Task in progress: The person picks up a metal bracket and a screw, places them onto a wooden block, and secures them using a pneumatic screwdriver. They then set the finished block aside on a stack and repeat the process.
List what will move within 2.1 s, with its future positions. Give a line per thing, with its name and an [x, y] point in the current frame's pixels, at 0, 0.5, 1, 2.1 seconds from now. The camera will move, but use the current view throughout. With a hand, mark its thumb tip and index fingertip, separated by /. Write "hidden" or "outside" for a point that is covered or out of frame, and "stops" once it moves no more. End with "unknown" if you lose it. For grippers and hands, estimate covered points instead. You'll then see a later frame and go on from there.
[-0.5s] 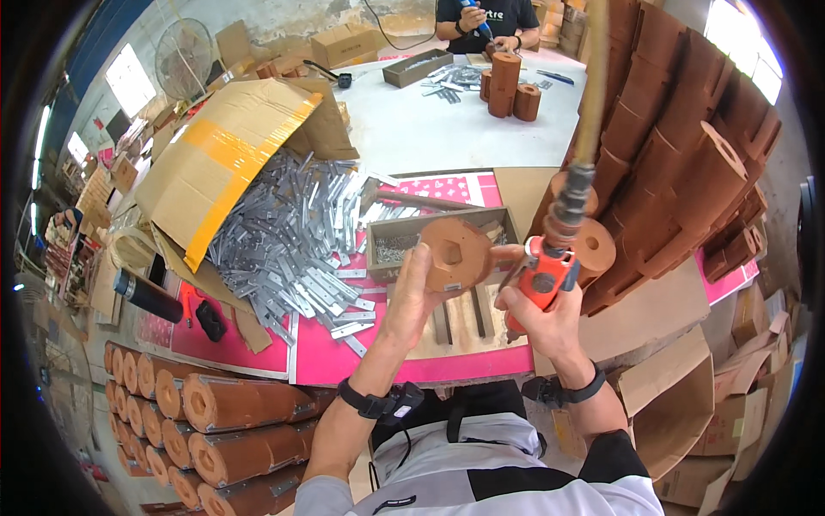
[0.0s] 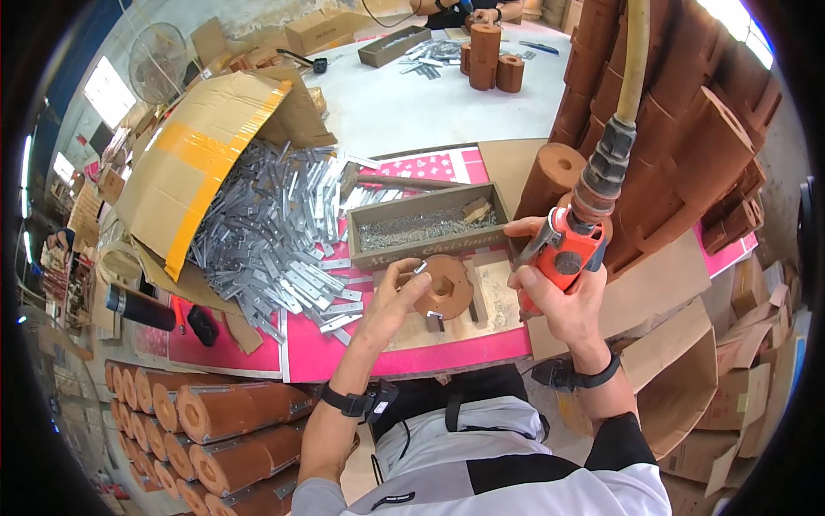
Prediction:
brown wooden block with metal brackets: [442, 286] [456, 291] [462, 287] [454, 286]
orange pneumatic screwdriver: [563, 254] [558, 257] [561, 260] [584, 248]
left hand: [422, 272]/[418, 262] [444, 271]/[437, 267] [456, 261]/[447, 270] unknown
right hand: [526, 274]/[527, 233] [526, 275]/[523, 238] [519, 276]/[525, 236] [550, 266]/[550, 226]

